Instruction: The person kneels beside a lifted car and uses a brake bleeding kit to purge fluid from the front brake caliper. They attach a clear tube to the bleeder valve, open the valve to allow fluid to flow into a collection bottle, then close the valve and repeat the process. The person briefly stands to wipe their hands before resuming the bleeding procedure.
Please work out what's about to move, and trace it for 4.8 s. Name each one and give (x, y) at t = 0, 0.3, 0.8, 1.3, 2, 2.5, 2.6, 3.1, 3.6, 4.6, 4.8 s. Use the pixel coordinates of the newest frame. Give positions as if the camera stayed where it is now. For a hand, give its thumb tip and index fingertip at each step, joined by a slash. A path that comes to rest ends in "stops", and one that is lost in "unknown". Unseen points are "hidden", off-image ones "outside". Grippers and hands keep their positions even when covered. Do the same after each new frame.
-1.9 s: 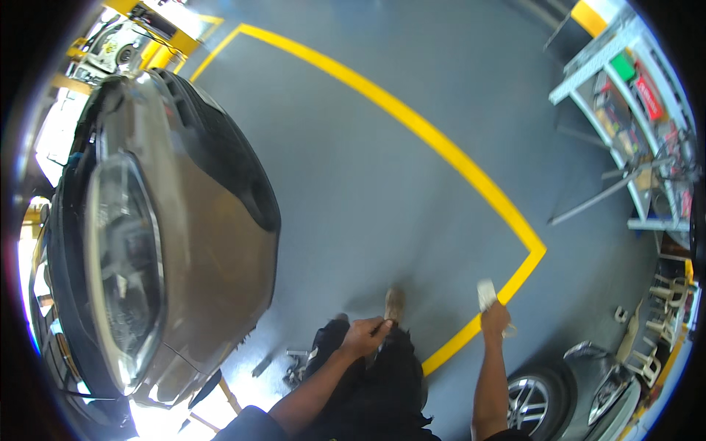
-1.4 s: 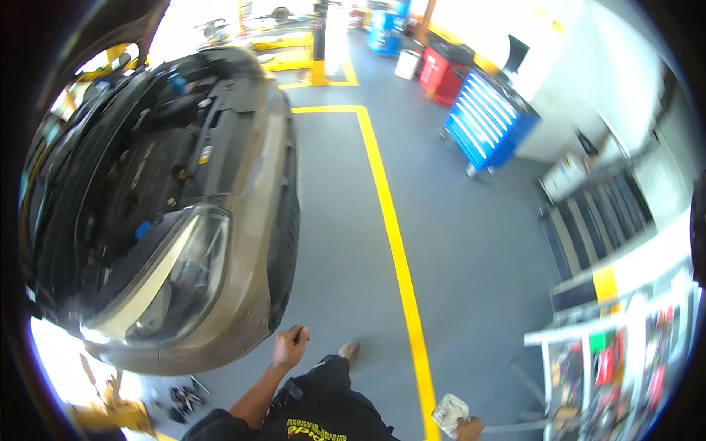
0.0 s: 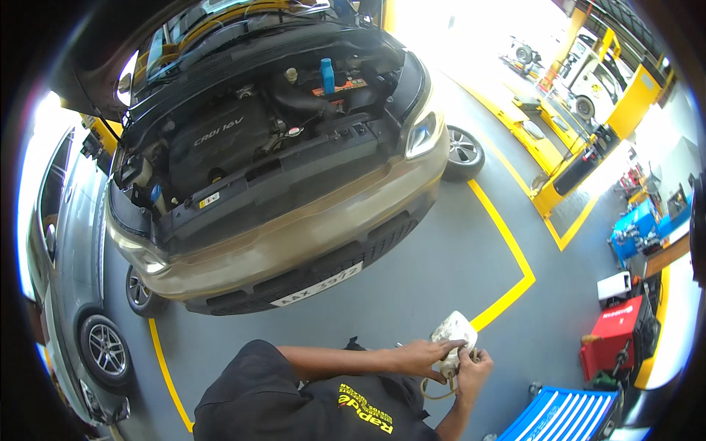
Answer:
white plastic collection bottle: (455, 335) (492, 280) (510, 190) (497, 134) (460, 94) (458, 92) (459, 95) (467, 100) (467, 104) (463, 113) (460, 116)
yellowish clear bleeder tube: (432, 395) (493, 333) (533, 227) (520, 154) hidden hidden hidden (448, 89) (450, 95) (450, 105) (447, 106)
left hand: (442, 382)/(462, 342) (494, 319)/(504, 276) (526, 216)/(518, 187) (513, 142)/(501, 130) (467, 101)/(459, 99) (466, 96)/(459, 97) (466, 99)/(459, 100) (466, 102)/(461, 107) (465, 103)/(461, 109) (464, 109)/(462, 114) (464, 117)/(463, 121)
right hand: (463, 348)/(465, 356) (503, 287)/(505, 294) (516, 194)/(522, 198) (502, 132)/(503, 136) (467, 91)/(463, 95) (463, 90)/(458, 92) (463, 90)/(458, 91) (463, 92)/(458, 92) (470, 101)/(463, 99) (469, 113)/(460, 111) (468, 116)/(457, 113)

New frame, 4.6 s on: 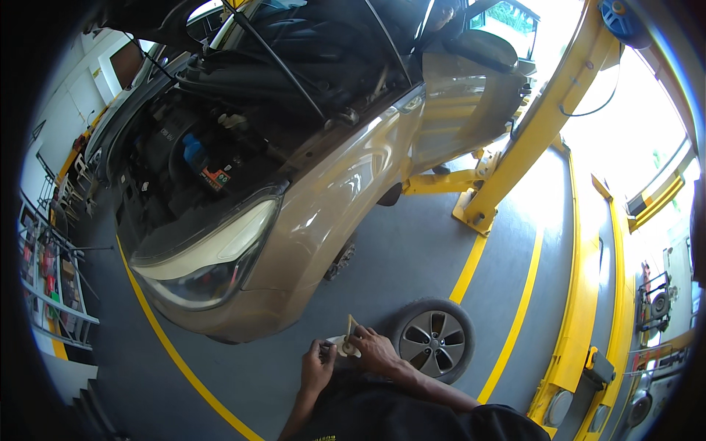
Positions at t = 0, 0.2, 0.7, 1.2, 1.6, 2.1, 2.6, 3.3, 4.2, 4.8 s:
white plastic collection bottle: (343, 346) (339, 344) (335, 339) (340, 335) (345, 329) (348, 333) (352, 327) (335, 304) stops
yellowish clear bleeder tube: (351, 320) (353, 315) (348, 314) (343, 307) (345, 305) (347, 308) (335, 316) (318, 295) (336, 291) (344, 296)
metal box-end wrench: hidden (311, 355) (308, 370) hidden hidden hidden hidden hidden (322, 281) (319, 311)
left hand: (336, 347)/(329, 347) (321, 351)/(318, 351) (317, 368)/(311, 370) (335, 380)/(325, 380) (353, 365)/(353, 367) (364, 369)/(364, 371) (351, 360)/(348, 364) (305, 258)/(304, 268) (307, 260)/(311, 265) (316, 297)/(320, 296)
right hand: (353, 357)/(350, 341) (351, 357)/(348, 337) (347, 351)/(344, 337) (351, 339)/(343, 327) (353, 330)/(344, 322) (358, 332)/(348, 326) (343, 338)/(337, 334) (324, 311)/(323, 309) (340, 301)/(342, 299) (330, 296)/(327, 292)

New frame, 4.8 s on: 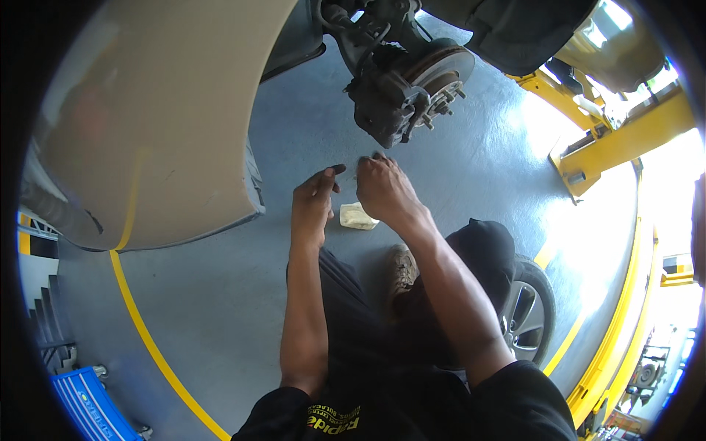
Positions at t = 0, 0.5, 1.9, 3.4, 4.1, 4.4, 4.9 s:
yellowish clear bleeder tube: (391, 197) (418, 208) (323, 224) (330, 176) (310, 188) (314, 191) (323, 155)
metal box-end wrench: (330, 207) (333, 220) (308, 236) (361, 126) (326, 121) (339, 111) (335, 119)
left hand: (332, 166)/(342, 170) (317, 167)/(317, 158) (309, 186)/(321, 189) (300, 120)/(305, 109) (278, 125)/(286, 121) (285, 120)/(293, 117) (322, 91)/(324, 89)
right hand: (366, 179)/(362, 170) (333, 174)/(325, 168) (492, 278)/(499, 273) (363, 139)/(353, 141) (329, 130)/(326, 134) (338, 133)/(330, 131) (338, 143)/(344, 137)

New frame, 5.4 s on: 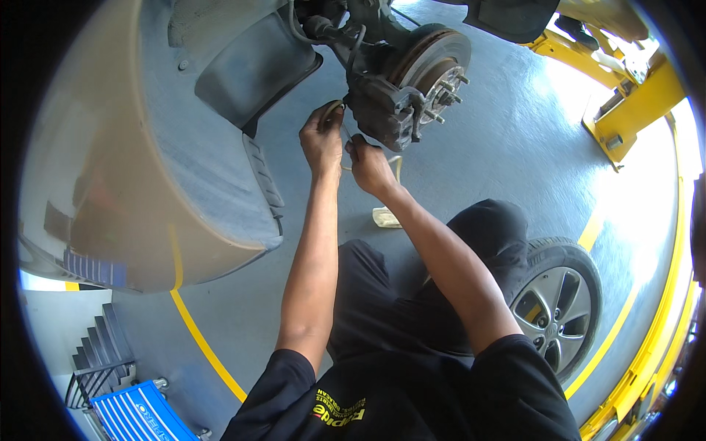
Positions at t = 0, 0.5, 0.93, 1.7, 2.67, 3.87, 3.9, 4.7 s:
metal box-end wrench: (349, 135) (345, 129) (343, 129) (342, 128) (342, 128) (338, 123) (338, 123) (341, 129)
left hand: (340, 110)/(338, 102) (339, 107)/(338, 100) (323, 113)/(326, 110) (329, 114)/(330, 112) (332, 111)/(335, 113) stops
right hand: (351, 148)/(354, 145) (347, 149)/(347, 143) (350, 152)/(349, 145) (349, 152)/(351, 145) (339, 160)/(347, 144) (336, 160)/(340, 146) (337, 160)/(341, 147) (348, 154)/(348, 145)

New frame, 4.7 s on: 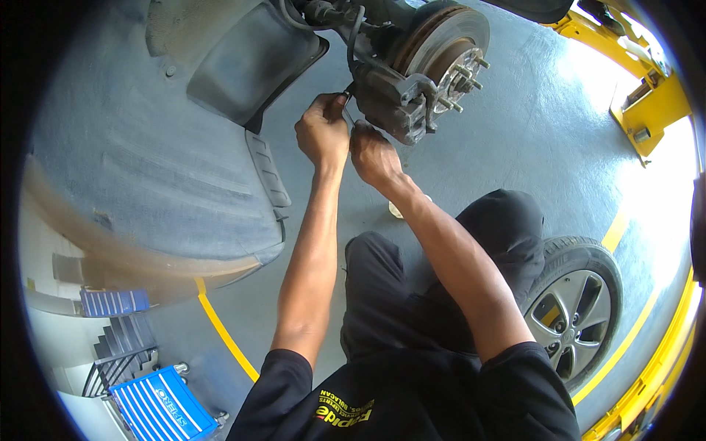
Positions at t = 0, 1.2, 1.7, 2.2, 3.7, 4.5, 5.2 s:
yellowish clear bleeder tube: hidden (356, 186) (399, 135) (351, 134) (379, 135) stops
left hand: (339, 97)/(340, 98) (353, 88)/(341, 89) (344, 89)/(337, 89) (339, 90)/(331, 88) stops
right hand: (359, 144)/(359, 135) (357, 137)/(360, 153) (367, 129)/(366, 158) (362, 130)/(361, 157) stops

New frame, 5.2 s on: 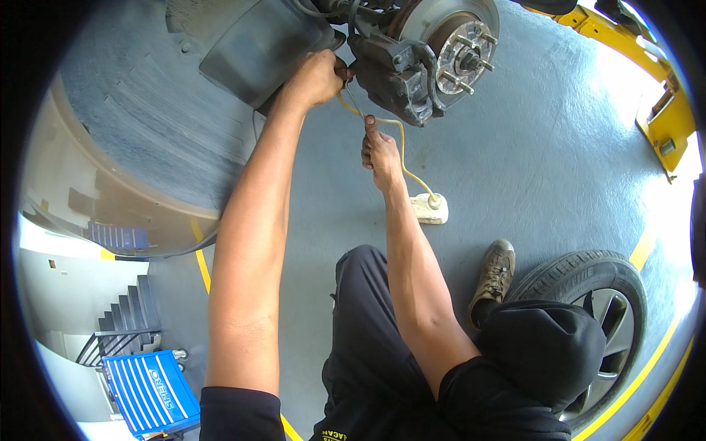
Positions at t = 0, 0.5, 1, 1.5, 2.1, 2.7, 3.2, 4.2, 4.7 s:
white plastic collection bottle: (428, 209) (428, 209) (428, 209) (428, 209) (428, 209) (428, 209) (428, 209) (414, 206) (368, 181)
yellowish clear bleeder tube: (392, 121) (388, 122) (392, 123) (394, 123) (404, 136) (405, 138) (379, 131) (383, 131) (372, 129)
metal box-end wrench: (356, 106) (357, 108) (357, 107) (370, 121) (335, 79) (355, 94) (354, 114) stops
left hand: (345, 74)/(342, 73) (346, 73)/(341, 71) (346, 72)/(340, 70) (341, 71)/(336, 77) (331, 76)/(342, 85) (338, 67)/(344, 75) (333, 64)/(331, 71) (343, 71)/(339, 77) (349, 72)/(345, 74)
right hand: (370, 117)/(375, 144) (370, 116)/(375, 145) (369, 115)/(374, 145) (367, 125)/(370, 157) (274, 58)/(250, 70) (347, 96)/(317, 115) (374, 134)/(356, 143) (411, 210)/(428, 192) (370, 174)/(388, 154)

